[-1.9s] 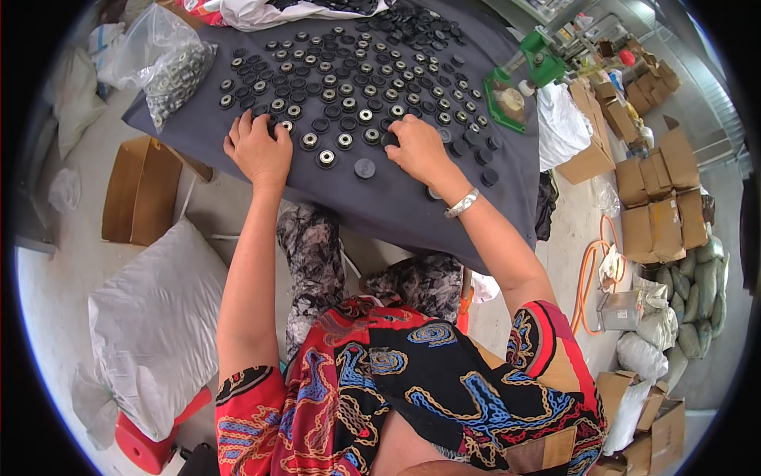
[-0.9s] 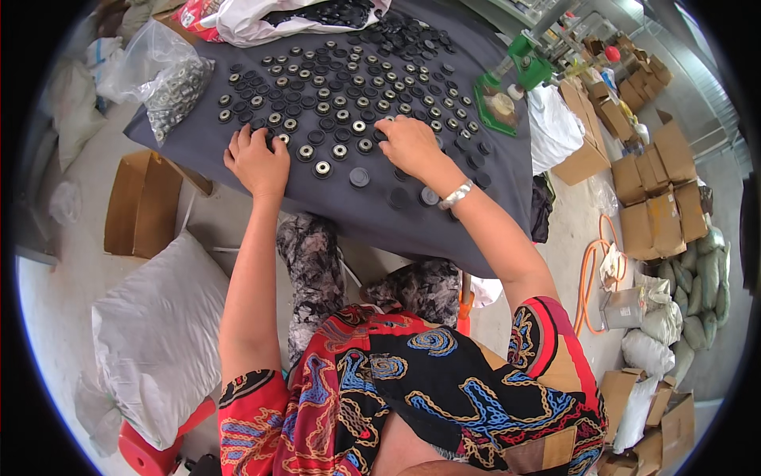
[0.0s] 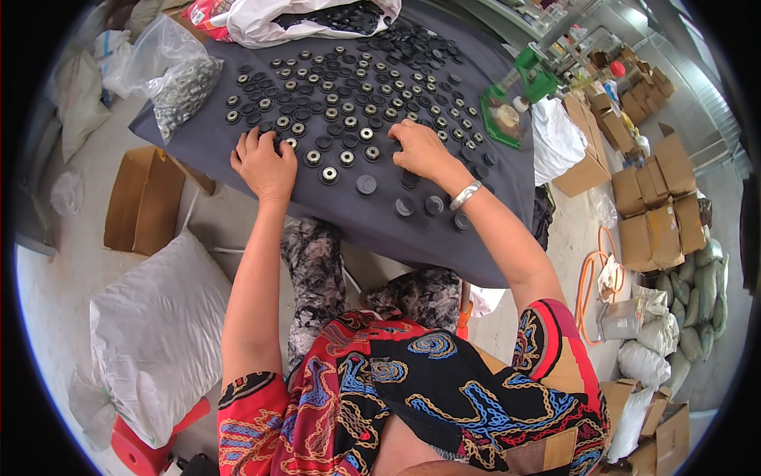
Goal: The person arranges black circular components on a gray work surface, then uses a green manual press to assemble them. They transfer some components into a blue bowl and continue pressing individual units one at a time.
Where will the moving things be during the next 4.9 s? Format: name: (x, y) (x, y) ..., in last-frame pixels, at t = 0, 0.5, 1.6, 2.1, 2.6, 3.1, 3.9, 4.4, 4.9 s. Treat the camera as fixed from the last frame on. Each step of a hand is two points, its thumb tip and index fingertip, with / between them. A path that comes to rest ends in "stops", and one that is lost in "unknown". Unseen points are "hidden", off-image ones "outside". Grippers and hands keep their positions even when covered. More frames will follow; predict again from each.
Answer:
black round cap: (397, 145) (375, 149) (380, 160) stops
black round cap: hidden hidden hidden (411, 128) (412, 125) (409, 130) (400, 141) stops
black round cap: hidden hidden hidden hidden hidden hidden (439, 103) (423, 123) (423, 125)
right hand: (400, 154)/(395, 139) (378, 160)/(374, 142) (398, 140)/(399, 135) (412, 137)/(411, 127) (407, 135)/(409, 122) (411, 140)/(406, 124) (438, 112)/(437, 104) (425, 133)/(426, 122) (425, 138)/(425, 123)

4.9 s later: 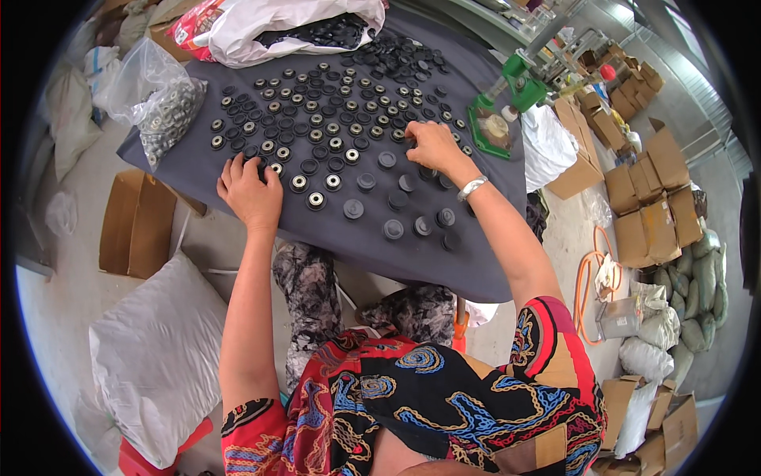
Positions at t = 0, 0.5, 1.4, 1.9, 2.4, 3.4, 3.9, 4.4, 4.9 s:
right hand: (413, 154)/(412, 139) (399, 142)/(402, 125) (395, 129)/(404, 119) (404, 131)/(407, 120) (423, 130)/(419, 116) (419, 126)/(422, 117) (412, 114)/(413, 106) (410, 121)/(412, 109) (428, 128)/(431, 118)

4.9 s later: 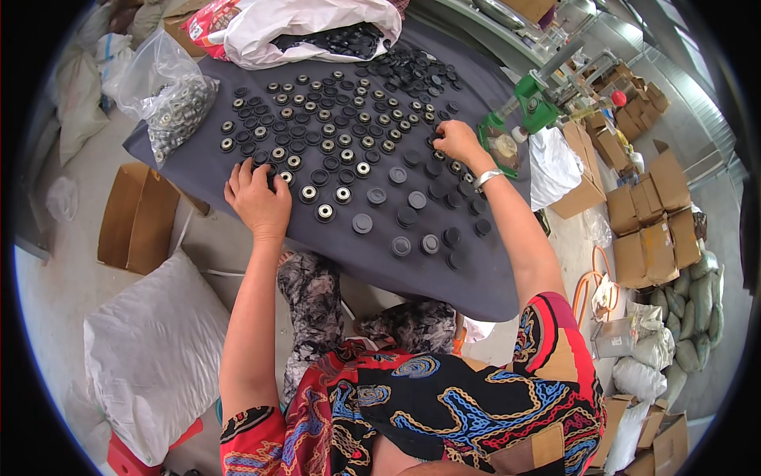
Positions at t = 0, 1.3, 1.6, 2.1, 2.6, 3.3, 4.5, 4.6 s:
black round cap: hidden (446, 129) (445, 134) (442, 135) (443, 135) (438, 148) stops
right hand: (437, 144)/(440, 134) (441, 136)/(446, 125) (444, 145)/(443, 130) (441, 143)/(440, 134) (442, 142)/(442, 134) (439, 158)/(437, 142) (459, 127)/(456, 117) (461, 127)/(457, 118)

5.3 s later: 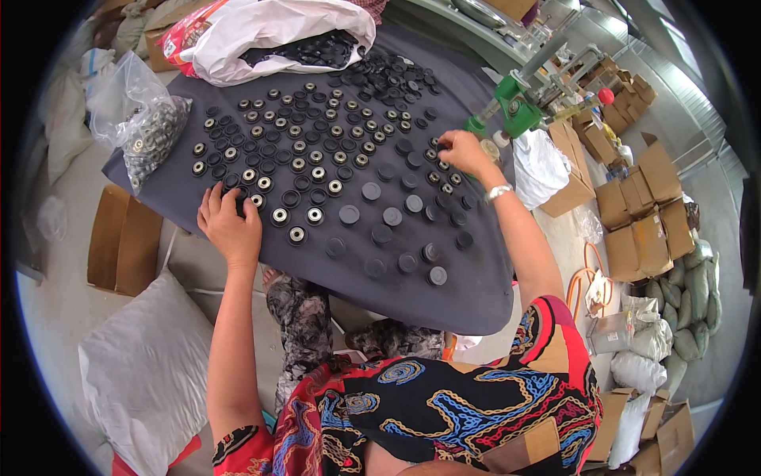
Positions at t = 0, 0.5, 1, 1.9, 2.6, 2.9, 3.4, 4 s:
small black round cap: (442, 145) (436, 172) (432, 171) hidden hidden hidden hidden hidden
small black round cap: hidden hidden hidden (431, 118) (426, 124) (437, 129) (429, 146) hidden
right hand: (443, 155)/(441, 143) (435, 181)/(434, 167) (435, 179)/(432, 165) (427, 125)/(427, 117) (425, 133)/(427, 121) (436, 138)/(436, 126) (428, 154)/(429, 141) (436, 140)/(437, 133)

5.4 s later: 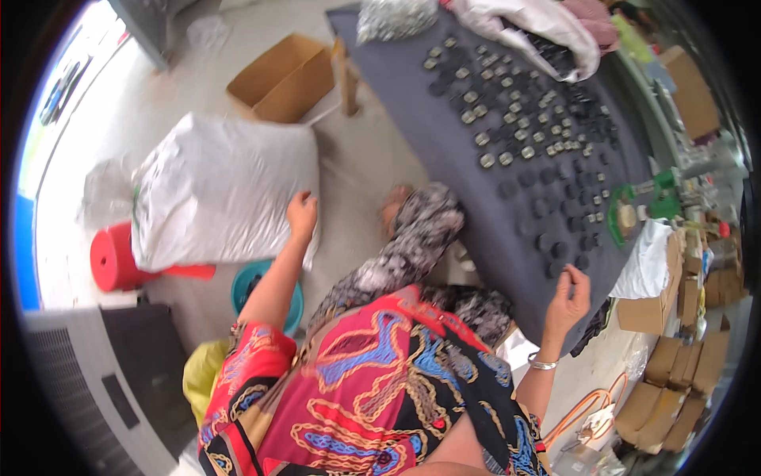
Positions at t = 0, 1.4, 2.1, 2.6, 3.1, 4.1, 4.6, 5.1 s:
blue plastic bowl: (266, 297) (273, 311) (264, 267) (357, 237) (372, 238) (352, 218) (333, 191) (357, 180)
left hand: (313, 198)/(310, 192) (278, 287)/(282, 285) (236, 209)/(237, 206) (282, 214)/(290, 206) (296, 203)/(303, 198) (274, 208)/(279, 201) (273, 203)/(275, 201) (324, 206)/(325, 198)
right hand: (565, 275)/(568, 270) (584, 292)/(587, 287) (549, 235)/(553, 227) (408, 236)/(408, 228) (383, 223)/(386, 219) (422, 99)/(424, 98) (425, 105)/(424, 88) (445, 222)/(446, 209)

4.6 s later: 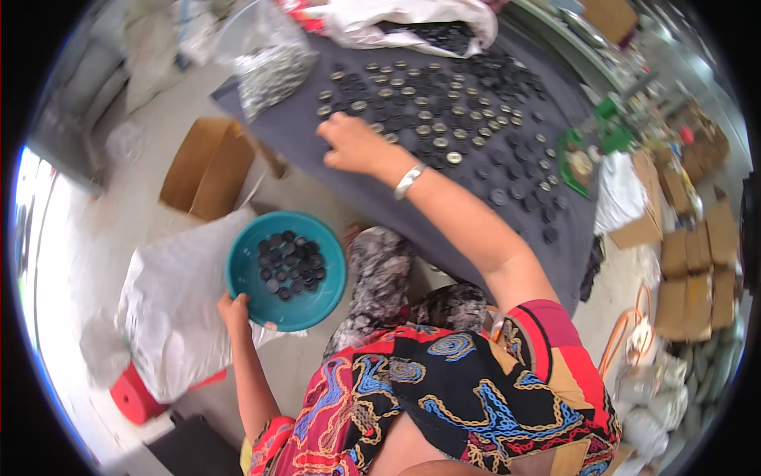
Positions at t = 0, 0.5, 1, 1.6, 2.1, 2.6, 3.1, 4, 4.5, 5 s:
blue plastic bowl: (287, 271) (308, 240) (316, 245) stops
small black round cap: hidden (400, 254) (491, 185) (549, 138) (535, 136) (529, 131) stops
small black round cap: hidden hidden hidden hidden hidden hidden (494, 90) (537, 109) (547, 154) (540, 145)
left hand: (242, 298)/(243, 294) (291, 273)/(289, 265) (307, 277)/(303, 275) (303, 309)/(302, 303) (301, 316)/(301, 311) (308, 323)/(307, 318) (308, 338)/(309, 334) (308, 338)/(310, 334) (308, 332)/(310, 327) (310, 336)/(311, 333)
right hand: (332, 153)/(324, 137) (396, 264)/(392, 252) (404, 273)/(400, 258) (544, 148)/(547, 134) (534, 145)/(534, 131) (526, 110)/(521, 100) (492, 98)/(499, 92) (536, 111)/(538, 111) (547, 160)/(552, 152) (540, 154)/(545, 146)

